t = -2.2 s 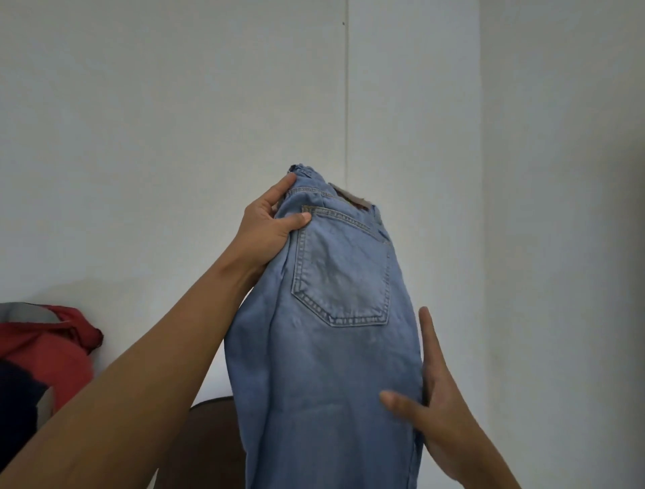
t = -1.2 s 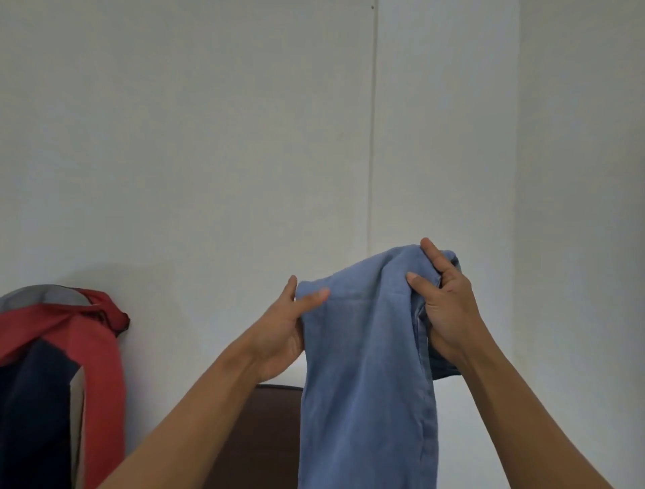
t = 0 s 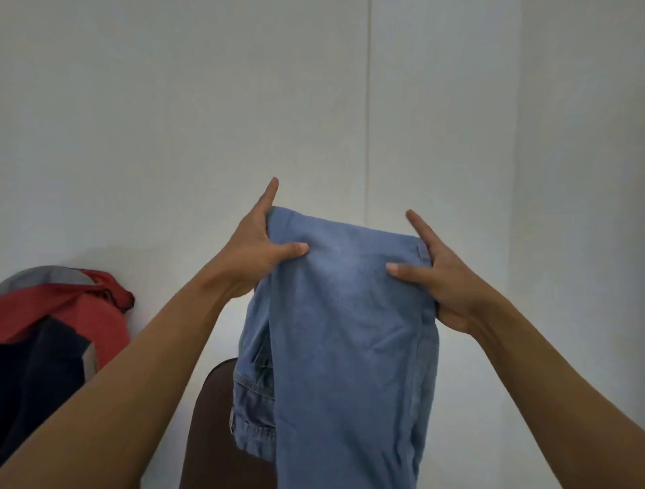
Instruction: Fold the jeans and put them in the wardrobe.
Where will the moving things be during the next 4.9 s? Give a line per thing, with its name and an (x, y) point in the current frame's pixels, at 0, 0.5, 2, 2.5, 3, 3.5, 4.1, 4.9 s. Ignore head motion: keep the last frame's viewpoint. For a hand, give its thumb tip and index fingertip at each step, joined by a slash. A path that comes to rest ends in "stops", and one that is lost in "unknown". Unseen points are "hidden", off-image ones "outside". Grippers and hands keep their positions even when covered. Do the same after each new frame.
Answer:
light blue jeans: (348, 348) (344, 369) (312, 366) (315, 332) (323, 346) (321, 318) (303, 332) (354, 341)
left hand: (312, 246)/(282, 181) (307, 252)/(255, 226) (283, 226)/(244, 179) (282, 232)/(271, 200) (287, 225)/(277, 219) (291, 199)/(281, 191) (272, 192)/(243, 174) (274, 250)/(256, 275)
right hand: (389, 258)/(404, 208) (385, 249)/(395, 225) (366, 231)/(375, 212) (374, 232)/(381, 210) (385, 219)/(381, 213) (376, 234)/(381, 217) (338, 331)/(415, 267) (382, 240)/(374, 218)

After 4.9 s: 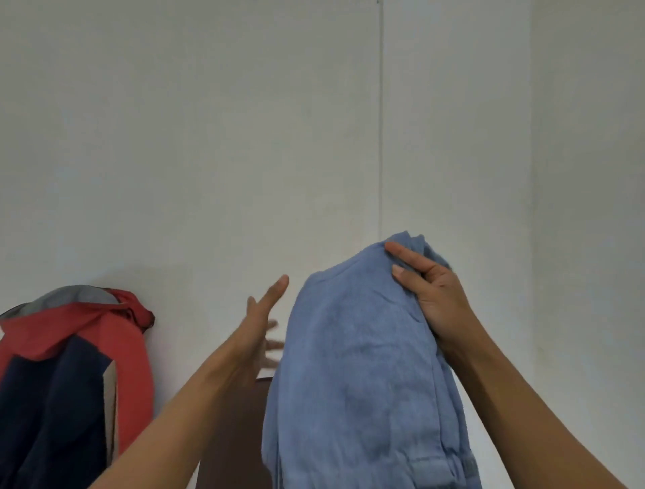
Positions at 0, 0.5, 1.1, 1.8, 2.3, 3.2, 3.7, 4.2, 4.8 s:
light blue jeans: (367, 368) (361, 372) (345, 376) (330, 361) (341, 344) (326, 319) (337, 320) (338, 330) (349, 350)
left hand: (288, 275)/(270, 298) (313, 301)/(300, 307) (301, 294)/(262, 262) (300, 308)/(279, 254) (302, 293)/(261, 263) (287, 245)/(245, 228) (298, 283)/(257, 226) (307, 289)/(292, 273) (313, 347)/(313, 333)
right hand: (393, 266)/(385, 245) (400, 266)/(390, 248) (374, 301)/(380, 274) (368, 320)/(384, 266) (379, 281)/(397, 257) (372, 265)/(405, 236) (377, 275)/(397, 226) (389, 294)/(408, 260) (431, 282)/(381, 323)

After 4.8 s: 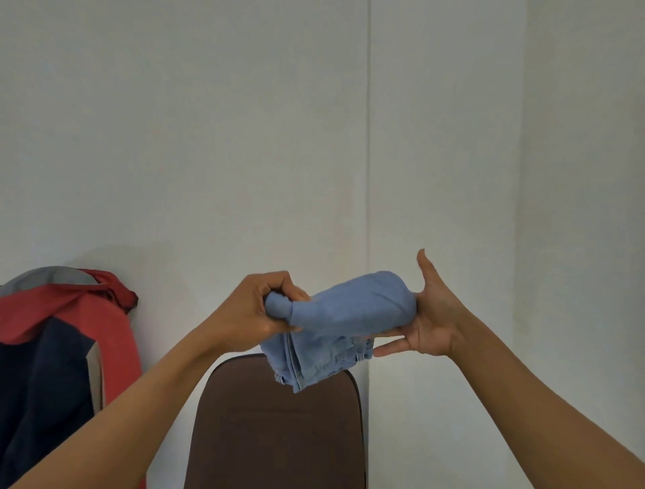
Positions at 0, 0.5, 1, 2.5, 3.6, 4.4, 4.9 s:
light blue jeans: (335, 323) (352, 300) (341, 308) hidden hidden hidden hidden
left hand: (299, 321)/(298, 307) (303, 266)/(314, 271) (291, 281)/(309, 288) unknown
right hand: (418, 254)/(367, 296) (398, 267)/(387, 262) (400, 293)/(394, 285) unknown

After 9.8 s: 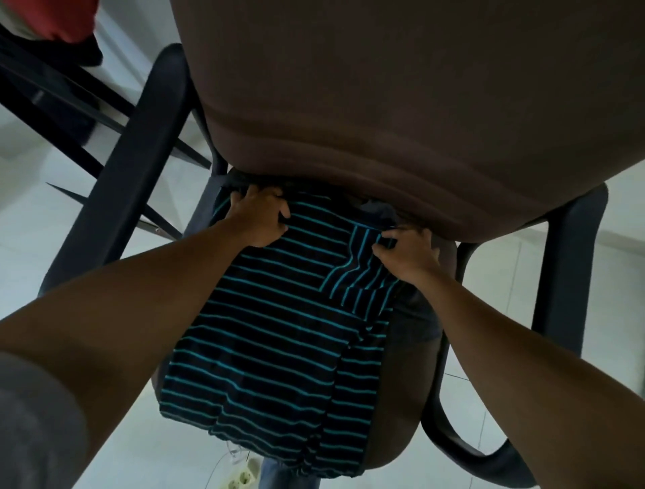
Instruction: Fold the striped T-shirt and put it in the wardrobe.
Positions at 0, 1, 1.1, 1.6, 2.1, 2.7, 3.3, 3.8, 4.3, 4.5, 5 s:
black and teal striped T-shirt: (284, 323) (283, 368) (290, 379) hidden hidden hidden hidden hidden hidden hidden hidden
left hand: (286, 223)/(288, 218) (252, 241)/(239, 237) (223, 244)/(223, 239) unknown
right hand: (372, 242)/(380, 234) (435, 280)/(460, 286) (466, 292)/(487, 298) unknown

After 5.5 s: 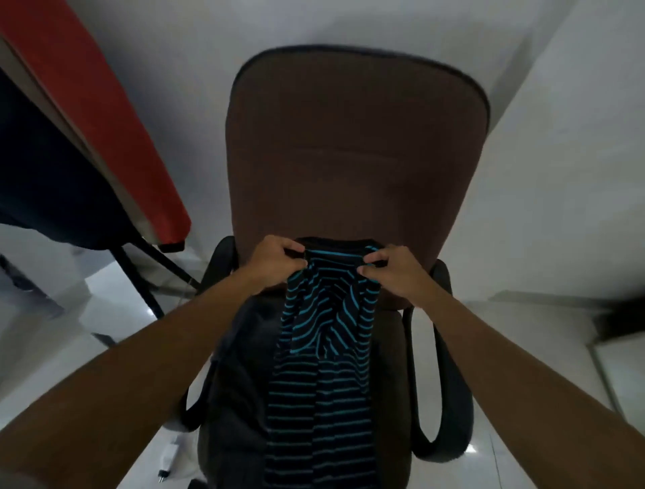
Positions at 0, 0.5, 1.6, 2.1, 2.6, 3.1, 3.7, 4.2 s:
black and teal striped T-shirt: (324, 363) (318, 388) (319, 419) (319, 418) (320, 409) stops
left hand: (305, 262)/(304, 252) (288, 314)/(290, 309) outside (292, 368)/(278, 366) (287, 357)/(275, 346) (292, 401)/(273, 384) (291, 416)/(280, 370) (294, 417)/(292, 379)
right hand: (358, 270)/(362, 264) (349, 330)/(351, 307) outside (355, 371)/(361, 361) (359, 356)/(366, 348) (350, 402)/(359, 402) (346, 363)/(353, 370) (347, 391)/(361, 390)

